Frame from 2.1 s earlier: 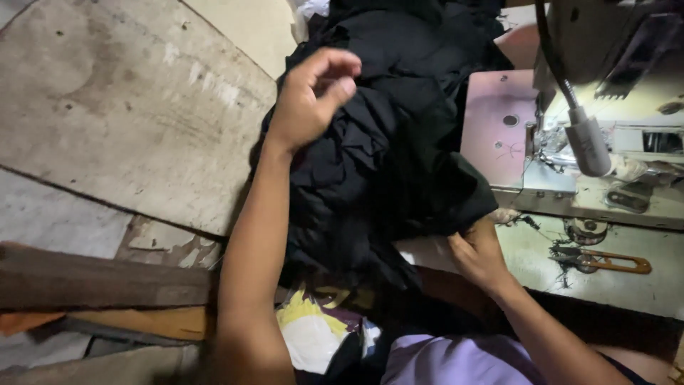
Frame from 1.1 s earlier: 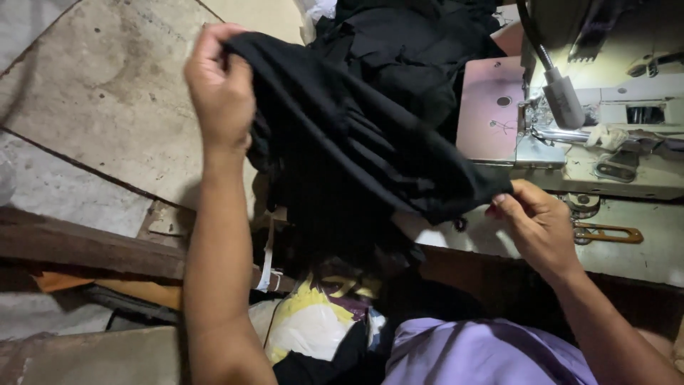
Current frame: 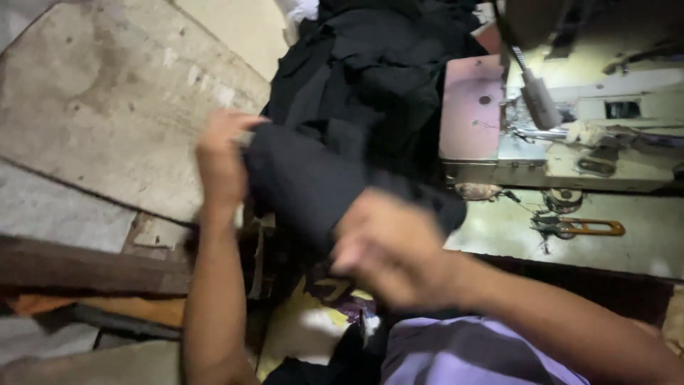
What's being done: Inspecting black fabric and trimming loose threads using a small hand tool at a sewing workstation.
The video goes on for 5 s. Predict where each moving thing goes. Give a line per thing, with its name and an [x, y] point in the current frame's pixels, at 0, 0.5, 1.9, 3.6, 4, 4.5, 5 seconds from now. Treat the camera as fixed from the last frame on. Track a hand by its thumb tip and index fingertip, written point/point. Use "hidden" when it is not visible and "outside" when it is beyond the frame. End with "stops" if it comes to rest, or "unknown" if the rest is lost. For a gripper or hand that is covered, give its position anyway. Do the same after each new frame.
large black garment: [326, 187] [279, 173] [390, 181] [387, 236] [390, 244] [395, 246] [399, 250]
small black fabric piece: [326, 361] [326, 361] [326, 361] [313, 379] [277, 264] [290, 148] [275, 146]
left hand: [248, 135]/[263, 123] [128, 60]/[134, 28] [381, 196]/[377, 182] outside [221, 282]/[235, 274] [236, 145]/[251, 132] [217, 144]/[226, 128]
right hand: [351, 253]/[343, 258] [426, 295]/[418, 291] [584, 208]/[575, 202] [489, 213]/[488, 215] [493, 212]/[492, 215] [496, 213]/[495, 215] [499, 213]/[497, 216]

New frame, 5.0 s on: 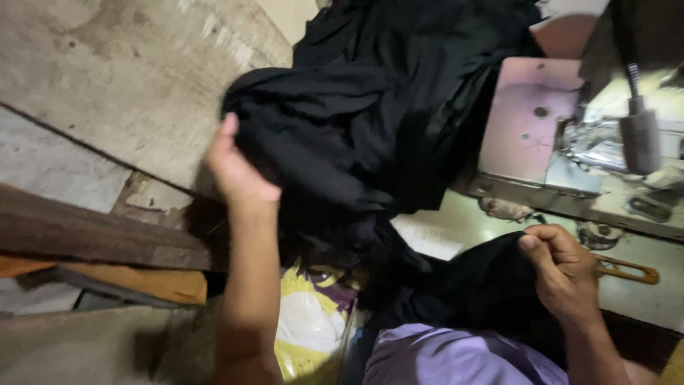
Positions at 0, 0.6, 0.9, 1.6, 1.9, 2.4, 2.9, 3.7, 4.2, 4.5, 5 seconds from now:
large black garment: [411, 257] [395, 229] [394, 216] stops
small black fabric piece: [305, 134] [307, 12] [339, 17] [335, 21] [336, 21] [337, 19] [336, 14] stops
left hand: [234, 116]/[245, 97] [339, 33]/outside [375, 61]/[382, 30] [373, 64]/[381, 36] stops

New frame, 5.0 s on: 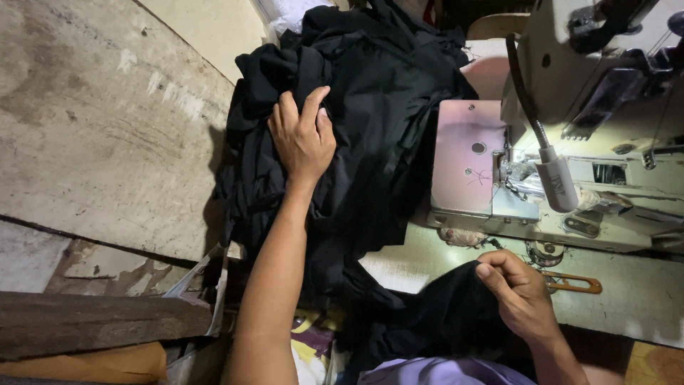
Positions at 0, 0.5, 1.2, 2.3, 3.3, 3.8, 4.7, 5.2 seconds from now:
large black garment: [355, 257] [355, 258] [354, 260] [374, 303] [414, 333] [432, 243] [408, 230] [419, 246]
small black fabric piece: [282, 75] [282, 75] [285, 85] [218, 302] [321, 382] stops
left hand: [321, 112]/[325, 88] [322, 111]/[321, 83] [304, 103]/[281, 95] [150, 306]/[162, 269] outside/[407, 361] [399, 166]/[411, 138] [521, 270]/[504, 246] [452, 231]/[457, 227]
right hand: [481, 267]/[479, 274] [481, 268]/[478, 274] [483, 267]/[479, 272] [481, 264]/[481, 263] [486, 339]/[476, 334] [525, 225]/[519, 227] [517, 243]/[524, 255] [541, 232]/[520, 247]

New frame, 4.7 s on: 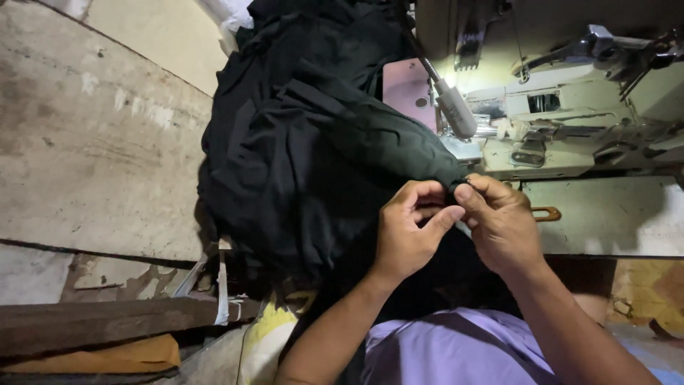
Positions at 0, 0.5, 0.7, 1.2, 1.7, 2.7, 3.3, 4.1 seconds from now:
large black garment: [358, 192] [367, 204] [366, 213] [371, 204] [378, 207] [379, 228] [384, 225] [380, 223]
orange thread snips: [542, 214] [542, 214] hidden hidden hidden [528, 225] [516, 209] [494, 177]
left hand: [459, 208]/[444, 191] [390, 184]/[395, 180] [394, 188]/[398, 182] [415, 181]/[425, 166] [443, 190]/[459, 184] [441, 162]/[441, 159] [449, 159]/[445, 162] [447, 154]/[455, 147]
right hand: [459, 186]/[466, 196] [475, 172]/[460, 189] [473, 175]/[468, 191] [469, 171]/[462, 174] [477, 176]/[473, 170] [543, 236]/[551, 243] [545, 204]/[529, 194] [481, 180]/[470, 174]

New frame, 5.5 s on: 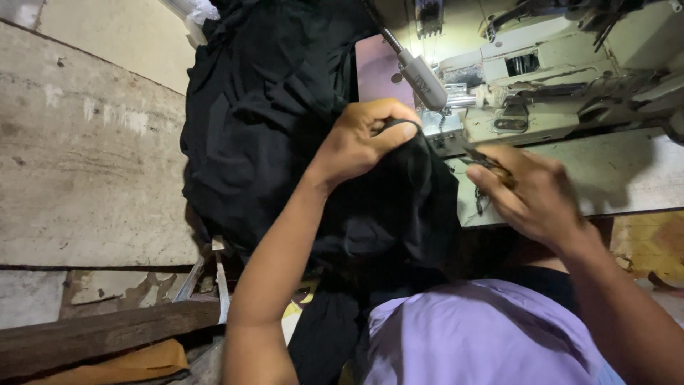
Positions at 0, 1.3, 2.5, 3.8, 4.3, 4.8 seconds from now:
large black garment: [363, 203] [357, 202] [355, 203] [355, 194] [351, 184] [358, 172]
orange thread snips: [488, 164] [545, 182] stops
left hand: [414, 128]/[421, 130] [393, 150]/[395, 151] [376, 144]/[381, 137] [374, 122]/[377, 127] [391, 85]/[387, 95] [402, 70]/[399, 70]
right hand: [476, 172]/[480, 159] [446, 135]/[435, 145] [423, 156]/[427, 134] [431, 131]/[431, 125] [430, 154]/[433, 167] [437, 158]/[452, 181]

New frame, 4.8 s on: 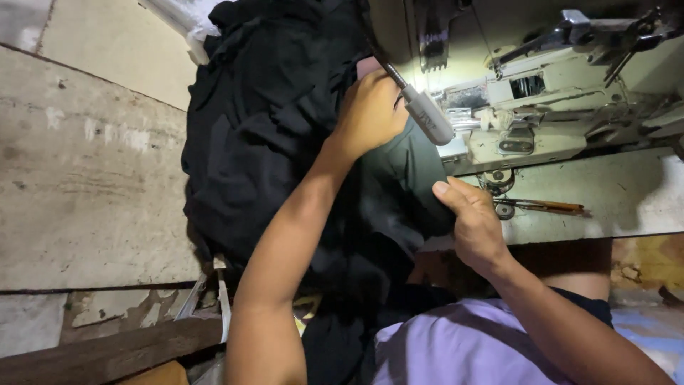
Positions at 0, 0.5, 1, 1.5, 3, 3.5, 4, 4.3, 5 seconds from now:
large black garment: [358, 198] [354, 198] [353, 196] [328, 209] [349, 194] [353, 191] [347, 187] [344, 190] [340, 189]
left hand: [400, 95]/[398, 95] [403, 91]/[402, 90] [394, 113]/[399, 119] [321, 201]/[316, 201] [404, 176]/[412, 159] [389, 154]/[392, 156] [309, 100]/[307, 112] [416, 175]/[425, 174] [401, 152]/[415, 146]
right hand: [437, 185]/[453, 208] [438, 186]/[463, 209] [438, 177]/[438, 194] [342, 244]/[337, 219] [452, 184]/[438, 173] [465, 186]/[447, 181] [437, 195]/[421, 191] [455, 194]/[443, 186] [439, 190]/[421, 180]

